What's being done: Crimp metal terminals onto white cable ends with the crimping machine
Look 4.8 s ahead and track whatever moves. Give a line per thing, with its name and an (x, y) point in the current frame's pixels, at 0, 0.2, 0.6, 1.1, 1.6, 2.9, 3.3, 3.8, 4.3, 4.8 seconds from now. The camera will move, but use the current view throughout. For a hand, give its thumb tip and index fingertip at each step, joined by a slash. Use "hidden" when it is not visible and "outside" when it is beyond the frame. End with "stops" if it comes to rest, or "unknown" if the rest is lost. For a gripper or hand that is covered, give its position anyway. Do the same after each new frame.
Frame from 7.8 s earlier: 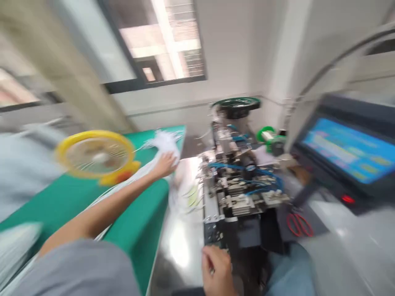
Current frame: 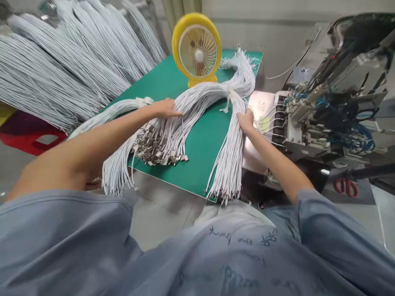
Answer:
white cable: hidden hidden hidden (242, 156) (253, 151) (278, 123) (276, 121) (277, 122) (260, 133) (260, 132)

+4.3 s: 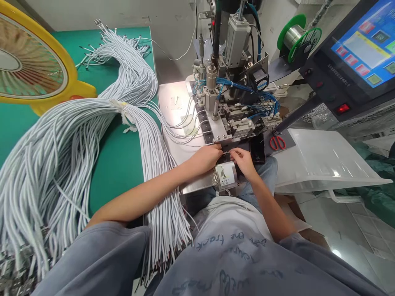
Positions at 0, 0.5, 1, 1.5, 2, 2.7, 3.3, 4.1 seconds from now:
white cable: (179, 164) (178, 165) (177, 166) (176, 166) (174, 164) (182, 136) stops
white cable: hidden hidden hidden hidden (185, 190) (189, 195) (234, 160) (232, 155)
left hand: (218, 155)/(219, 159) (216, 156)/(221, 158) (215, 158)/(220, 158) (208, 158)/(209, 163) (203, 154)/(206, 152) (240, 177)/(240, 177) (236, 161)/(237, 164) (225, 155)/(227, 160)
right hand: (230, 151)/(228, 154) (227, 152)/(228, 155) (226, 150)/(227, 153) (228, 148)/(232, 155) (189, 191)/(187, 188) (218, 185)/(227, 193) (238, 159)/(235, 160) (236, 156)/(235, 166)

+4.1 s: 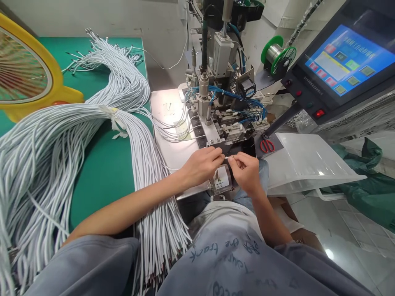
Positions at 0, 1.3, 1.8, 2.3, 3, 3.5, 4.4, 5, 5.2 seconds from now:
white cable: (226, 158) (218, 156) (217, 156) (215, 158) (168, 168) (181, 162) stops
white cable: hidden hidden hidden hidden (173, 198) (199, 205) (226, 164) (223, 162) (223, 164)
left hand: (219, 158)/(221, 163) (208, 162)/(214, 161) (209, 162)/(214, 161) (201, 163)/(203, 168) (200, 155)/(200, 159) (233, 186)/(232, 184) (227, 167)/(228, 172) (221, 164)/(219, 170) (217, 164)/(218, 170)
right hand: (229, 158)/(229, 168) (221, 155)/(221, 158) (220, 154)/(221, 156) (222, 153)/(225, 159) (174, 200)/(171, 196) (213, 193)/(209, 198) (230, 163)/(227, 167) (227, 162)/(224, 167) (226, 162)/(229, 173)

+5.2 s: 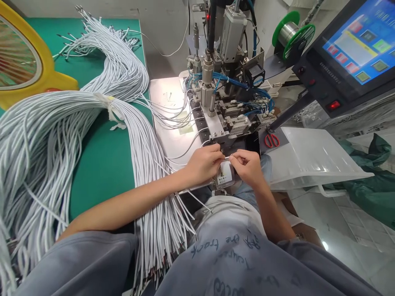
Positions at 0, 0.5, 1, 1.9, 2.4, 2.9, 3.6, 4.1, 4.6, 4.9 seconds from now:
white cable: (226, 158) (227, 158) (224, 152) (219, 149) (219, 149) (219, 149) (197, 138) (192, 146) stops
white cable: (196, 198) (196, 198) (196, 198) (196, 198) (196, 198) (196, 198) (196, 199) (177, 166) (174, 164) (175, 163)
left hand: (221, 158)/(222, 164) (223, 158)/(228, 163) (218, 158)/(218, 162) (213, 156)/(219, 155) (213, 156)/(219, 154) (211, 157)/(214, 157) (201, 153)/(205, 153) (231, 163)/(231, 159) (226, 155)/(225, 158) (222, 156)/(221, 160)
right hand: (230, 157)/(233, 168) (230, 155)/(233, 164) (229, 152)/(226, 157) (224, 150)/(225, 153) (224, 149)/(224, 152) (221, 147)/(226, 154) (207, 194)/(206, 196) (232, 166)/(234, 165) (230, 154)/(227, 156) (229, 154)/(226, 157)

